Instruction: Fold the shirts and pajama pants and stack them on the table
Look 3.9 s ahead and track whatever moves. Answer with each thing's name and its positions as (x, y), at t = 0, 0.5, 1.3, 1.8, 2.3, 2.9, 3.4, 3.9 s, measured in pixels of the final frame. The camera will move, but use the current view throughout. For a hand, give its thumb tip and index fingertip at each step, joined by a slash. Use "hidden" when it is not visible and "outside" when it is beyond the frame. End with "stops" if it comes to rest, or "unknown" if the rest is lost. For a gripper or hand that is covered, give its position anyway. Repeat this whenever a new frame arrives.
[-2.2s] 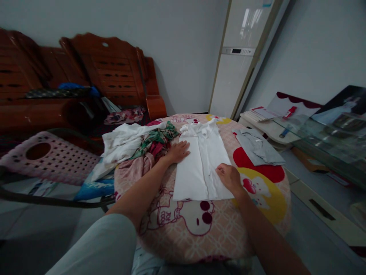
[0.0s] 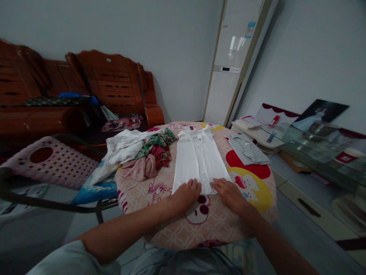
white shirt: (198, 159) (199, 152) (197, 145) (204, 158) (205, 169) (205, 175) stops
left hand: (195, 194)/(201, 189) (185, 172)/(197, 172) (186, 161)/(194, 158) (194, 178)/(203, 179) (184, 137)/(184, 137) (184, 141)/(182, 142) (180, 130)/(180, 130) (179, 134)/(178, 133)
right hand: (220, 189)/(210, 186) (228, 167)/(221, 165) (215, 162)/(210, 161) (230, 176)/(226, 179) unknown

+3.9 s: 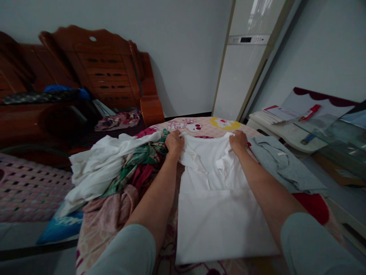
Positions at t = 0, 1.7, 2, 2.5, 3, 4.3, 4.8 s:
left hand: (181, 138)/(180, 136) (179, 139)/(180, 141) (182, 134)/(181, 139) (182, 142)/(180, 140) (180, 141)/(179, 138) (188, 142)/(192, 141) (193, 145)/(195, 142)
right hand: (233, 137)/(231, 136) (212, 156)/(209, 152) (217, 155)/(211, 146) (217, 159)/(211, 150) (216, 160)/(209, 151) (216, 161)/(209, 151) (216, 163)/(211, 153)

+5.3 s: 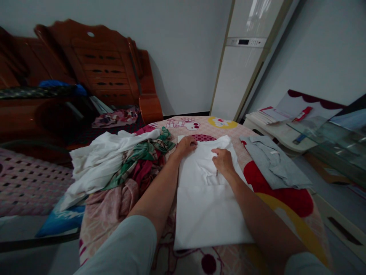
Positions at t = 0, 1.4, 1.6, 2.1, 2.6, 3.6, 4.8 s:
left hand: (194, 147)/(196, 146) (209, 157)/(212, 151) (210, 159)/(213, 152) (210, 159)/(214, 158) (212, 160)/(217, 150) (215, 160)/(218, 154) (218, 165)/(221, 155)
right hand: (214, 158)/(210, 151) (233, 161)/(228, 158) (223, 163)/(222, 156) (240, 160)/(236, 157) (249, 172)/(251, 174) (219, 168)/(216, 170) unknown

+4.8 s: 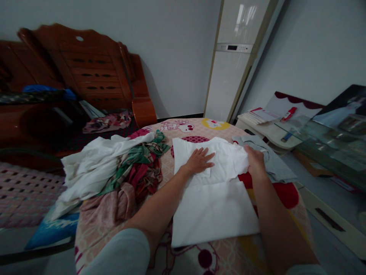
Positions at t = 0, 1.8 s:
left hand: (213, 165)/(214, 155) (193, 149)/(194, 143)

